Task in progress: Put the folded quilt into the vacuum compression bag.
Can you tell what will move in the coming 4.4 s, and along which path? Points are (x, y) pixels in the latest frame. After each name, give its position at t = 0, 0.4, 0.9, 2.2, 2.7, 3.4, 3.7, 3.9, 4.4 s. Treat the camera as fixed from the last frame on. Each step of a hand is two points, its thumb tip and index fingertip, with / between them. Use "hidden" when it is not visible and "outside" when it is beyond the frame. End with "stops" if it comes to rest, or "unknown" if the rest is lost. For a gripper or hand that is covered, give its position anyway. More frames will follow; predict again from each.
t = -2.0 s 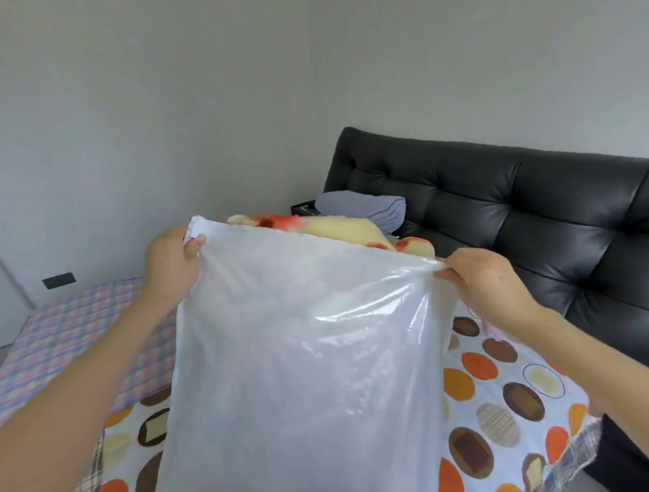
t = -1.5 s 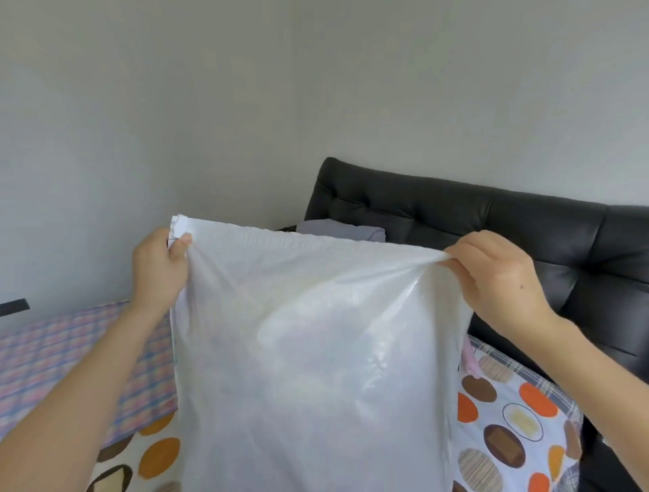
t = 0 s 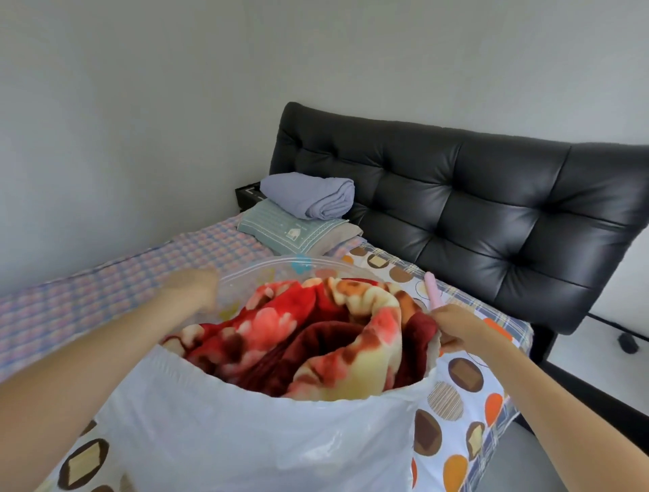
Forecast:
flower-printed vacuum compression bag: (284, 416) (287, 381) (258, 401) (255, 446) (251, 451) (243, 224) (236, 175) (228, 170) (263, 376)
red floral quilt: (309, 340) (263, 323) (315, 323) hidden hidden hidden hidden hidden (253, 359)
left hand: (214, 305)/(206, 284) (148, 251)/(148, 248) (124, 259)/(128, 252) (235, 335)/(208, 347) (250, 329)/(215, 330) (207, 106)/(202, 107) (191, 19)/(189, 30) (184, 48)/(184, 57) (220, 450)/(235, 452)
right hand: (429, 325)/(430, 327) (434, 243)/(437, 243) (373, 283)/(343, 281) (314, 303)/(298, 307) (289, 319)/(277, 277) (246, 102)/(256, 115) (243, 27)/(251, 42) (242, 56)/(251, 68) (324, 451)/(312, 435)

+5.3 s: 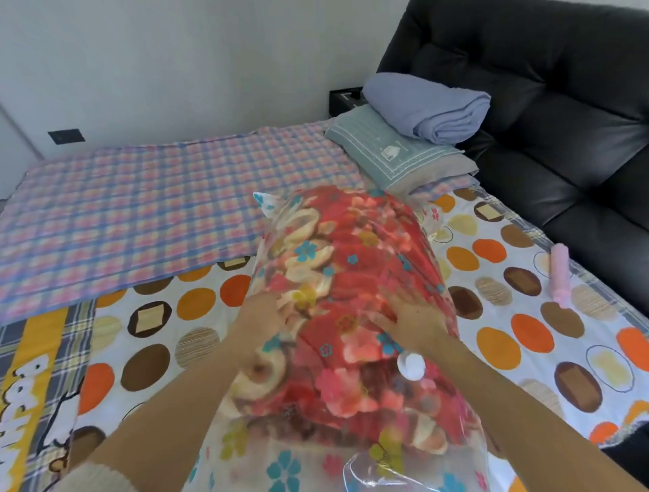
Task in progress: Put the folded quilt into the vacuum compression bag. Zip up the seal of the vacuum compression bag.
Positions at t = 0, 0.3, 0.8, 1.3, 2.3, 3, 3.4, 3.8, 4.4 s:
flower-printed vacuum compression bag: (350, 335) (354, 324) (353, 312) (344, 303) (319, 391) (312, 419) (323, 437) (294, 470) outside
red floral quilt: (350, 314) (353, 312) (352, 305) (344, 299) (318, 328) outside stops
left hand: (291, 300)/(280, 294) (303, 285)/(288, 267) (342, 252)/(337, 233) (324, 284)/(318, 266) (190, 428)/(184, 423) outside outside outside outside
right hand: (366, 312)/(374, 286) (352, 381)/(358, 348) (354, 247)/(361, 229) (333, 281)/(342, 255) (315, 401)/(327, 382) outside outside outside outside

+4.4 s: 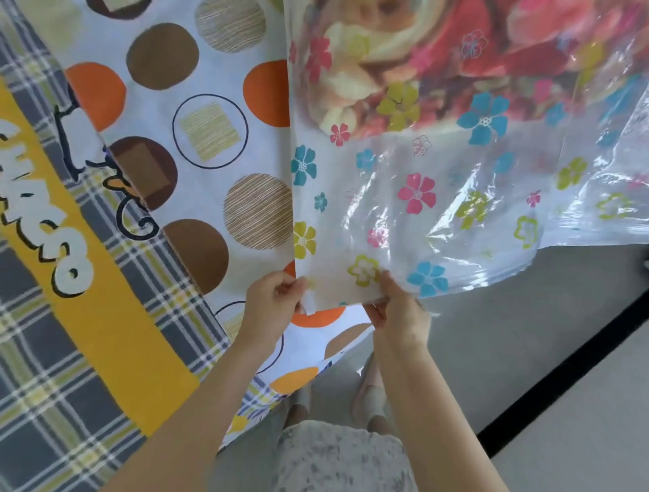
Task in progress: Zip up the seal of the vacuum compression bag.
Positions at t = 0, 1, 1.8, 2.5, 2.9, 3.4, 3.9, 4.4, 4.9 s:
flower-printed vacuum compression bag: (461, 127) (468, 157) (450, 173) (453, 164) (454, 166) (454, 173) (459, 166) (464, 168) (464, 176)
small white zipper slider clip: (308, 301) (325, 328) (328, 325) (335, 324) (334, 329) (341, 331) (365, 320) stops
left hand: (306, 278)/(301, 298) (313, 309)/(321, 321) (317, 323)/(318, 335) (326, 314)/(320, 343) (325, 322)/(337, 348) (331, 327)/(339, 351) (332, 331)/(329, 360) (350, 327)/(351, 319) (350, 320)/(365, 338)
right hand: (376, 275)/(379, 280) (374, 289)/(364, 291) (324, 328)/(320, 345) (347, 314)/(353, 328) (334, 328)/(330, 344) (340, 328)/(325, 341) (363, 316)/(358, 333) (383, 310)/(391, 320) (351, 325)/(351, 343)

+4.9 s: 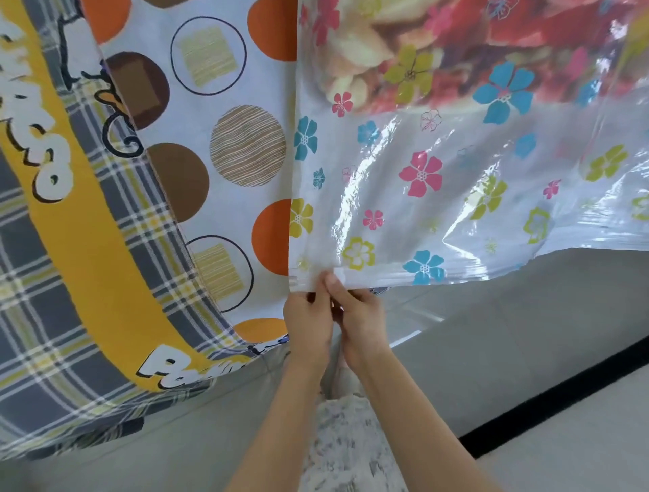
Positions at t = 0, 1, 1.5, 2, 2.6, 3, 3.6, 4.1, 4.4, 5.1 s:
flower-printed vacuum compression bag: (467, 122) (464, 131) (482, 119) (482, 122) (496, 124) (509, 117) (522, 117) (521, 118) (526, 115) (526, 109)
small white zipper slider clip: (338, 276) (358, 276) (366, 276) (366, 275) (394, 272) (395, 273) (395, 273) (392, 271) (405, 271) (422, 268)
left hand: (323, 271)/(335, 292) (322, 269)/(328, 274) (356, 260)/(360, 268) (357, 267)/(361, 266) (360, 261)/(352, 263) (351, 260)/(344, 294) (399, 252)/(382, 254) (379, 262)/(395, 271) (382, 261)/(390, 266) (383, 257)/(388, 276)
right hand: (322, 273)/(321, 296) (350, 271)/(355, 274) (390, 266)/(391, 270) (360, 271)/(363, 292) (385, 268)/(389, 272) (441, 242)/(427, 246) (440, 253)/(434, 269) (388, 266)/(382, 295) (398, 267)/(399, 285) (438, 253)/(430, 264)

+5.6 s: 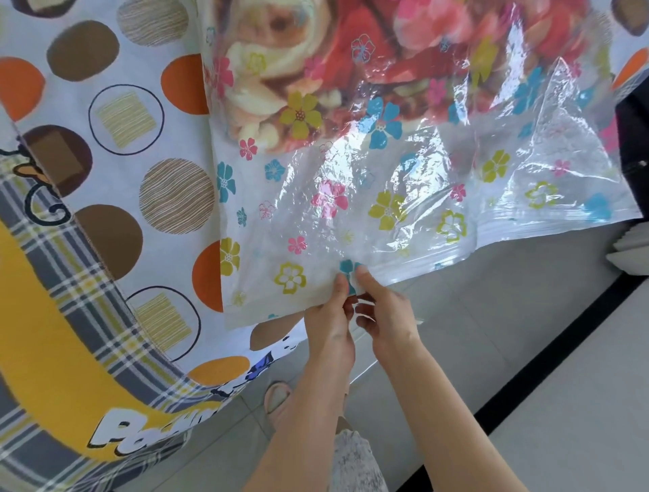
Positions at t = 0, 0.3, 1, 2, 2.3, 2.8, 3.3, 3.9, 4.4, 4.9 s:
flower-printed vacuum compression bag: (411, 132) (413, 134) (412, 134) (410, 138) (410, 139) (402, 123) (407, 110) (418, 129) (419, 146) (420, 140)
small white zipper slider clip: (358, 279) (357, 279) (371, 275) (371, 275) (381, 276) (381, 276) (381, 276) (382, 272) (395, 273) (423, 264)
left hand: (345, 276)/(345, 273) (343, 275)/(362, 276) (342, 279)/(350, 290) (333, 277)/(331, 274) (300, 289)/(289, 292) (297, 285)/(296, 285) (365, 272)/(365, 281) (368, 268)/(384, 281) (371, 272)/(378, 293) (370, 271)/(373, 298)
right hand: (355, 267)/(353, 287) (354, 274)/(355, 305) (368, 269)/(371, 294) (362, 267)/(354, 275) (347, 278)/(354, 287) (360, 274)/(351, 283) (418, 254)/(414, 254) (378, 271)/(378, 294) (385, 271)/(397, 293) (408, 262)/(422, 277)

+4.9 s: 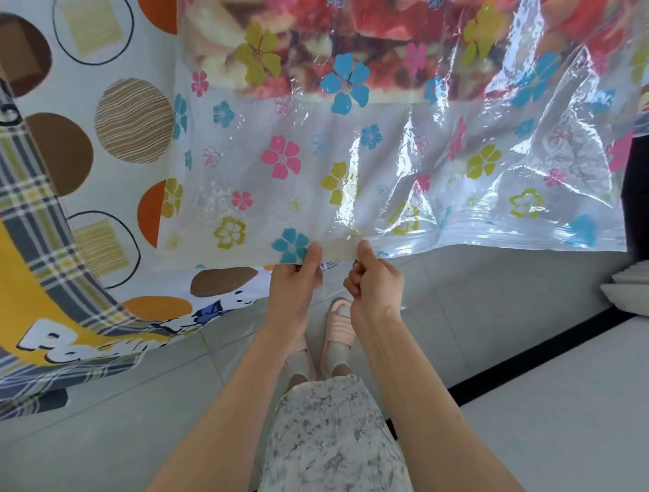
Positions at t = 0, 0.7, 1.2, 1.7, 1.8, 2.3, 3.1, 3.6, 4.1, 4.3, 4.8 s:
flower-printed vacuum compression bag: (396, 112) (410, 108) (402, 109) (392, 105) (392, 106) (391, 109) (383, 123) (390, 121) (395, 119) (396, 122) (391, 130)
small white zipper slider clip: (364, 248) (373, 253) (373, 253) (373, 253) (373, 253) (373, 253) (373, 253) (373, 253) (356, 258) (359, 258) (366, 260)
left hand: (316, 244)/(309, 271) (349, 247)/(351, 265) (357, 234)/(357, 238) (351, 237)/(351, 236) (351, 238)/(352, 237) (349, 238)/(354, 237) (338, 249)/(341, 249) (342, 251)/(347, 260) (343, 252)/(350, 257) (346, 256)/(354, 256) (346, 256)/(347, 247)
right hand: (359, 244)/(365, 261) (405, 237)/(408, 249) (461, 221)/(452, 220) (514, 228)/(477, 237) (527, 213)/(487, 230) (516, 255)/(516, 261) (518, 245)/(521, 254) (358, 254)/(357, 271) (348, 252)/(342, 278) (357, 253)/(342, 271) (358, 254)/(352, 264)

